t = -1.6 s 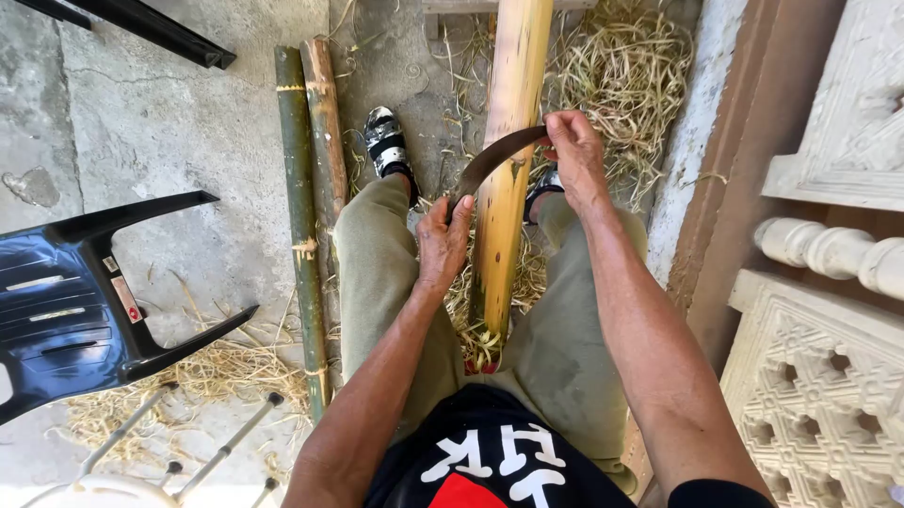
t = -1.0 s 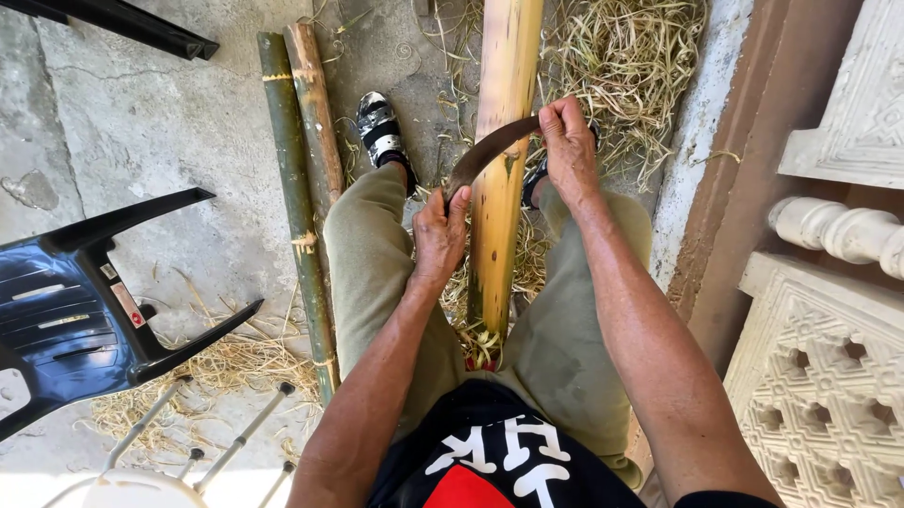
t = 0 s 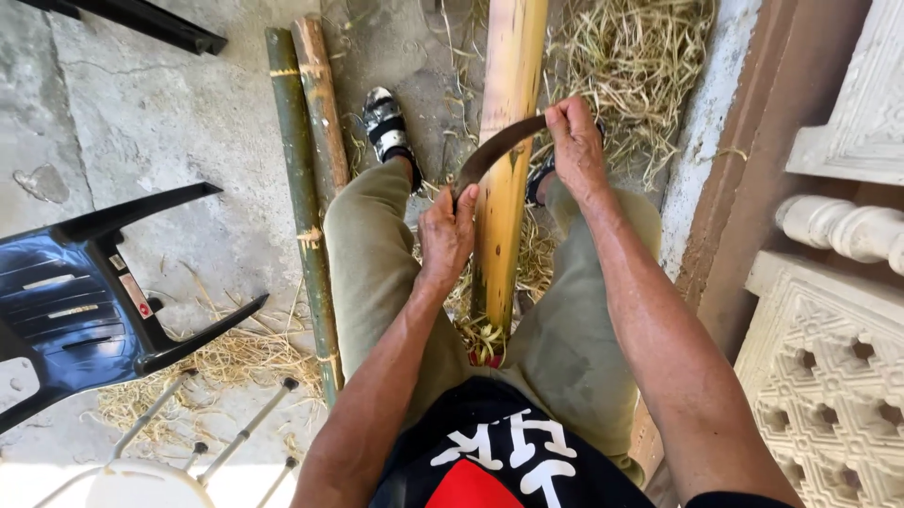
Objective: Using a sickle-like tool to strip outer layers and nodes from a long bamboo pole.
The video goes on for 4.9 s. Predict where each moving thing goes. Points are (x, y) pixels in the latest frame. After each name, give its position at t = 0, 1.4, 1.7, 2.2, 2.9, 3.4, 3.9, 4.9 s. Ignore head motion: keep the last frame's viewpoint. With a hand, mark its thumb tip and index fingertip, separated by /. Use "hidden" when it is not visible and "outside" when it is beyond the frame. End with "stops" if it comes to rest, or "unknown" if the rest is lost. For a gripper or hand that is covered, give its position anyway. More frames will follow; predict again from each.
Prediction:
curved sickle with wooden handle: (487, 154) (482, 166) (490, 149) (478, 193) (476, 151) (472, 189) (472, 149) (465, 208)
left hand: (472, 187)/(465, 202) (465, 209)/(454, 231) (476, 179)/(466, 200) (463, 235)/(453, 257) (464, 180)/(454, 203) (454, 218)/(444, 243) (461, 177)/(448, 203) (452, 235)/(450, 258)
right hand: (549, 110)/(555, 118) (539, 127)/(546, 138) (552, 99)/(556, 109) (532, 150)/(540, 162) (541, 105)/(548, 114) (537, 152)/(544, 165) (541, 101)/(552, 111) (522, 163)/(532, 171)

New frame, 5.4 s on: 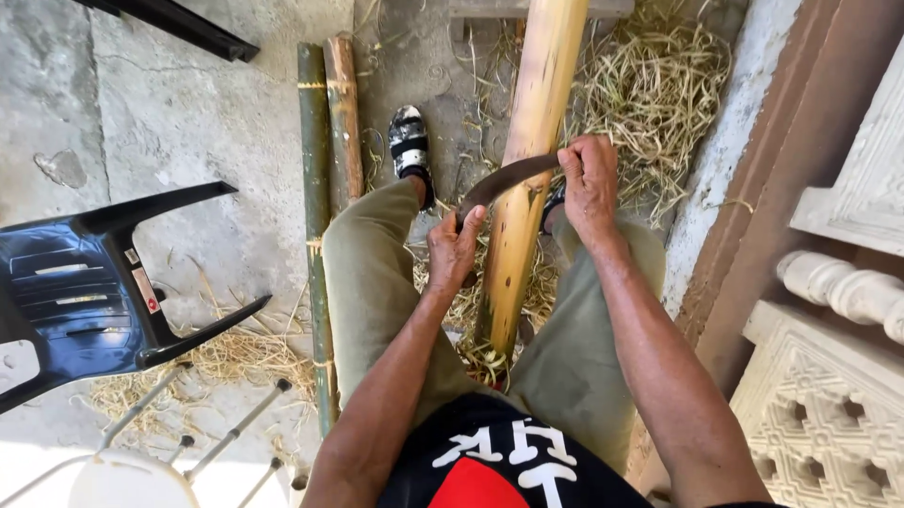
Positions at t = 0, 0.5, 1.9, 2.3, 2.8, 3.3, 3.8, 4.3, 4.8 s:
curved sickle with wooden handle: (493, 185) (498, 174) (493, 207) (506, 178) (495, 197) (504, 175) (491, 217) (508, 181) (496, 233)
left hand: (481, 210)/(471, 228) (487, 198)/(467, 219) (479, 238)/(481, 246) (491, 209)/(479, 231) (483, 230)/(474, 255) (488, 203)/(473, 226) (478, 243)/(473, 253) (498, 212)/(481, 225) (482, 265)/(475, 286)
right hand: (561, 149)/(570, 155) (569, 138)/(576, 147) (557, 165)/(560, 183) (572, 149)/(572, 156) (557, 161)/(559, 171) (569, 147)/(573, 154) (550, 186)/(555, 194) (572, 149)/(574, 155) (557, 204)/(565, 209)

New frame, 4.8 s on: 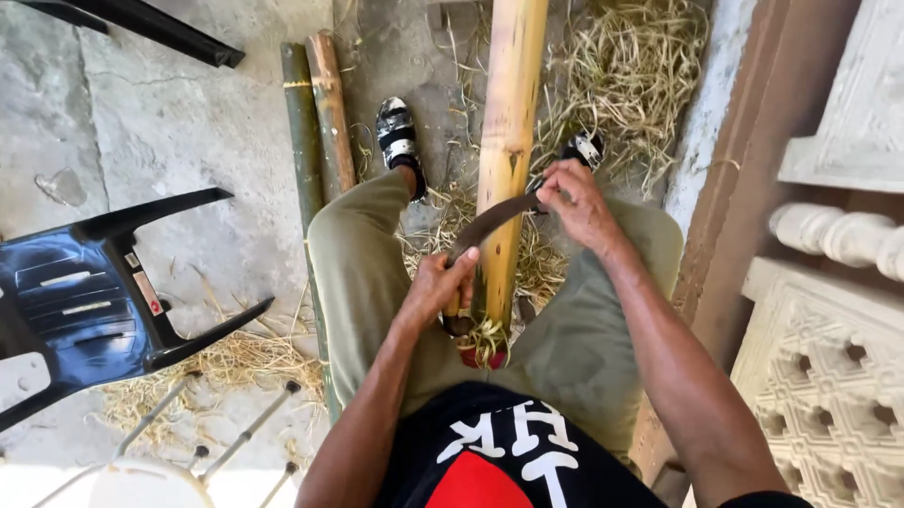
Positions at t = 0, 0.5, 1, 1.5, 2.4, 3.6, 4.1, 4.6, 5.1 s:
curved sickle with wooden handle: (482, 226) (491, 209) (477, 227) (479, 178) (479, 195) (474, 164) (475, 188) (478, 177) (474, 172)
left hand: (470, 257)/(466, 279) (477, 212)/(467, 229) (485, 249)/(441, 225) (486, 199)/(440, 177) (489, 213)/(445, 192) (486, 183)/(443, 160) (488, 204)/(443, 182) (489, 191)/(446, 167) (490, 187)/(447, 166)
right hand: (538, 193)/(547, 197) (586, 170)/(571, 184) (543, 192)/(535, 221) (557, 142)/(543, 175) (557, 163)/(538, 186) (545, 137)/(533, 160) (541, 154)/(528, 174) (542, 140)/(528, 157) (540, 135)/(527, 155)

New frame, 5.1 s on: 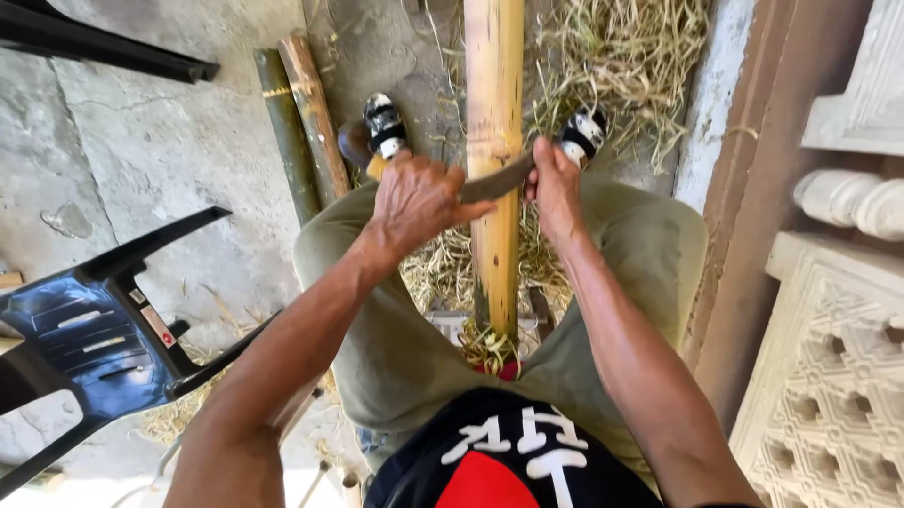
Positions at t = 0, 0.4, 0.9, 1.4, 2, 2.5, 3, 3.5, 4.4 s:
curved sickle with wooden handle: (475, 189) (458, 159) (441, 163) (482, 145) (485, 154) (472, 209) (473, 185) (482, 161) (423, 184)
left hand: (492, 208)/(444, 190) (470, 205)/(422, 200) (418, 192)/(430, 206) (476, 176)/(464, 189) (475, 182)/(466, 195) (469, 231)/(458, 247) (464, 215)/(458, 228) (473, 187)/(463, 205) (422, 203)/(413, 215)
right hand: (543, 138)/(531, 160) (567, 145)/(552, 159) (563, 135)/(551, 141) (538, 107)/(544, 105) (537, 116)/(542, 116) (528, 178)/(536, 178) (530, 150)/(537, 147) (531, 121)/(538, 118) (411, 187)/(421, 164)

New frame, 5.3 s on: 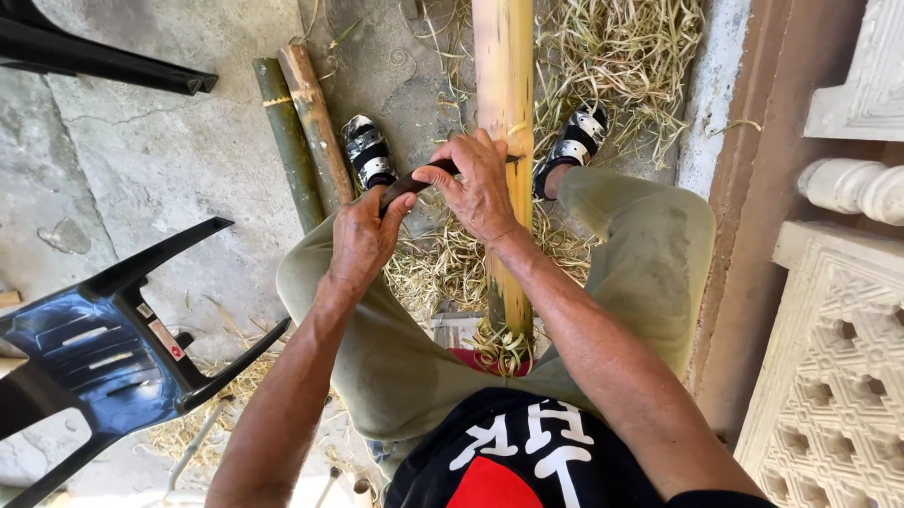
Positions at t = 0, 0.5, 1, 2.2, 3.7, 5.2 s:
curved sickle with wooden handle: (417, 179) (415, 180) (416, 173) (419, 198) (409, 159) (305, 195)
left hand: (410, 194)/(393, 197) (408, 206)/(397, 214) (407, 192)/(383, 202) (415, 216)/(400, 242) (400, 179)/(375, 194) (305, 229)/(316, 250)
right hand: (409, 178)/(433, 165) (414, 182)/(441, 174) (414, 175)/(443, 161) (424, 194)/(443, 199) (415, 159)/(442, 150) (541, 166)/(550, 155)

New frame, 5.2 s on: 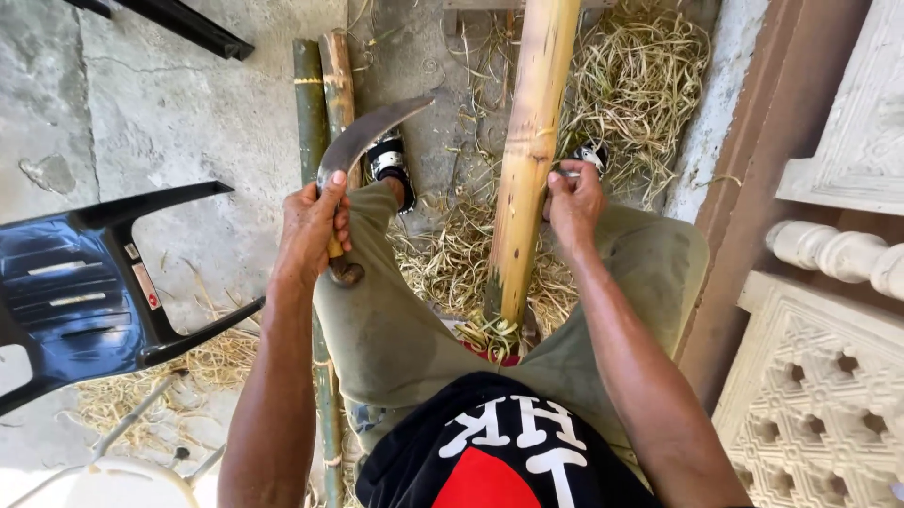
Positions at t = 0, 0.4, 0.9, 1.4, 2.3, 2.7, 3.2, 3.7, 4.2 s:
curved sickle with wooden handle: (347, 145) (332, 158) (318, 155) (313, 151) (305, 148) (302, 148) (300, 147) (296, 164) (243, 324)
left hand: (341, 176)/(342, 201) (332, 181)/(335, 207) (320, 180)/(327, 203) (314, 178)/(321, 201) (306, 175)/(315, 199) (303, 176)/(313, 199) (303, 173)/(315, 197) (316, 191)/(319, 206) (322, 366)/(308, 352)
right hand: (554, 175)/(562, 168) (551, 195)/(553, 207) (540, 179)/(545, 190) (541, 183)/(544, 184) (537, 186)/(545, 171) (604, 147)/(594, 167) (570, 69)/(554, 78) (508, 318)/(524, 293) (490, 340)/(505, 324)

